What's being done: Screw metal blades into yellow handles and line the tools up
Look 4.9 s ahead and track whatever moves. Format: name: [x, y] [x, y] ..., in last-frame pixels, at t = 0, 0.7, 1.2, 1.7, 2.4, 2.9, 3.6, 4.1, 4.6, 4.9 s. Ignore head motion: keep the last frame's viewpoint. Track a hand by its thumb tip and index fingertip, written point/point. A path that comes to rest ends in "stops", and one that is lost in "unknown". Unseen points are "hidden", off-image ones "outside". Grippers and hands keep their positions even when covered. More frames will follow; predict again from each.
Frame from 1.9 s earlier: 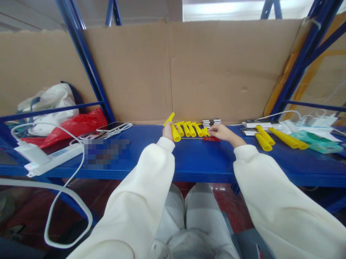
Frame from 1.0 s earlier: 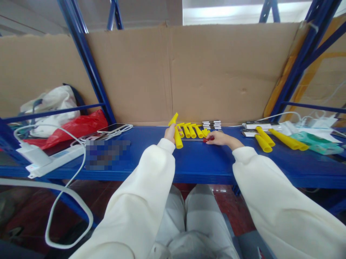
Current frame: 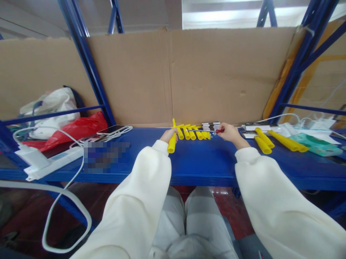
left hand: [178, 132]/[180, 131] [184, 137]/[184, 135] [183, 136]/[183, 135] [184, 136]/[184, 135] [184, 136]/[185, 136] stops
right hand: [218, 133]/[218, 131] [217, 134]/[216, 133] [217, 134]/[216, 133] [217, 134]/[215, 133] [217, 136]/[216, 135] [215, 136]/[216, 135] [216, 137]/[214, 135] stops

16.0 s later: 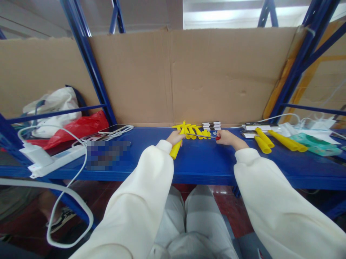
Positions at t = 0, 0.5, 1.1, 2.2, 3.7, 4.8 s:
yellow T-shaped scraper handle: [178, 143] [178, 143] [178, 143] [179, 143] [186, 147] [186, 146]
red-handled screwdriver: [218, 138] [217, 138] [217, 138] [215, 141] hidden [210, 140]
left hand: [185, 138]/[187, 138] [184, 137]/[187, 137] [185, 138]/[187, 138] [186, 137]/[189, 137] [196, 143]/[198, 143] [194, 140]/[197, 138]
right hand: [218, 142]/[217, 140] [218, 142]/[217, 140] [218, 142]/[217, 140] [214, 144]/[212, 143] [199, 136]/[199, 136] [221, 133]/[219, 134]

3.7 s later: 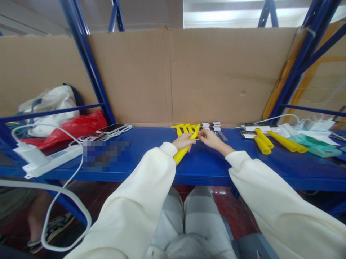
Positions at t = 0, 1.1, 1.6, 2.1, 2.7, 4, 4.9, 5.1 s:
yellow T-shaped scraper handle: [185, 147] [185, 146] [185, 145] [184, 144] hidden [189, 135] [184, 141] [184, 141]
right hand: [199, 136]/[198, 137] [220, 134]/[218, 135] [219, 130]/[216, 131] [219, 132]/[214, 134] [218, 136]/[214, 138] [216, 135]/[212, 138] [213, 133]/[210, 137] [211, 131]/[207, 133]

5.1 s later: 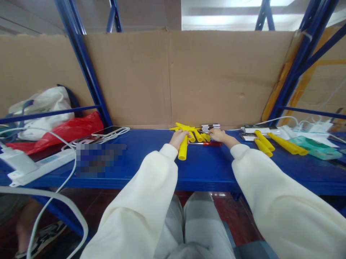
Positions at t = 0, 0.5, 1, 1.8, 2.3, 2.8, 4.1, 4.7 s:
silver metal blade: hidden hidden [207, 131] [203, 134] [203, 139] [201, 139] [204, 134] [227, 133]
right hand: [210, 134]/[207, 135] [206, 134]/[206, 134] [208, 134]/[207, 134] [204, 136]/[207, 136] [203, 141]/[205, 141] [201, 141]/[205, 140] [203, 133]/[205, 129] [219, 128]/[225, 129]

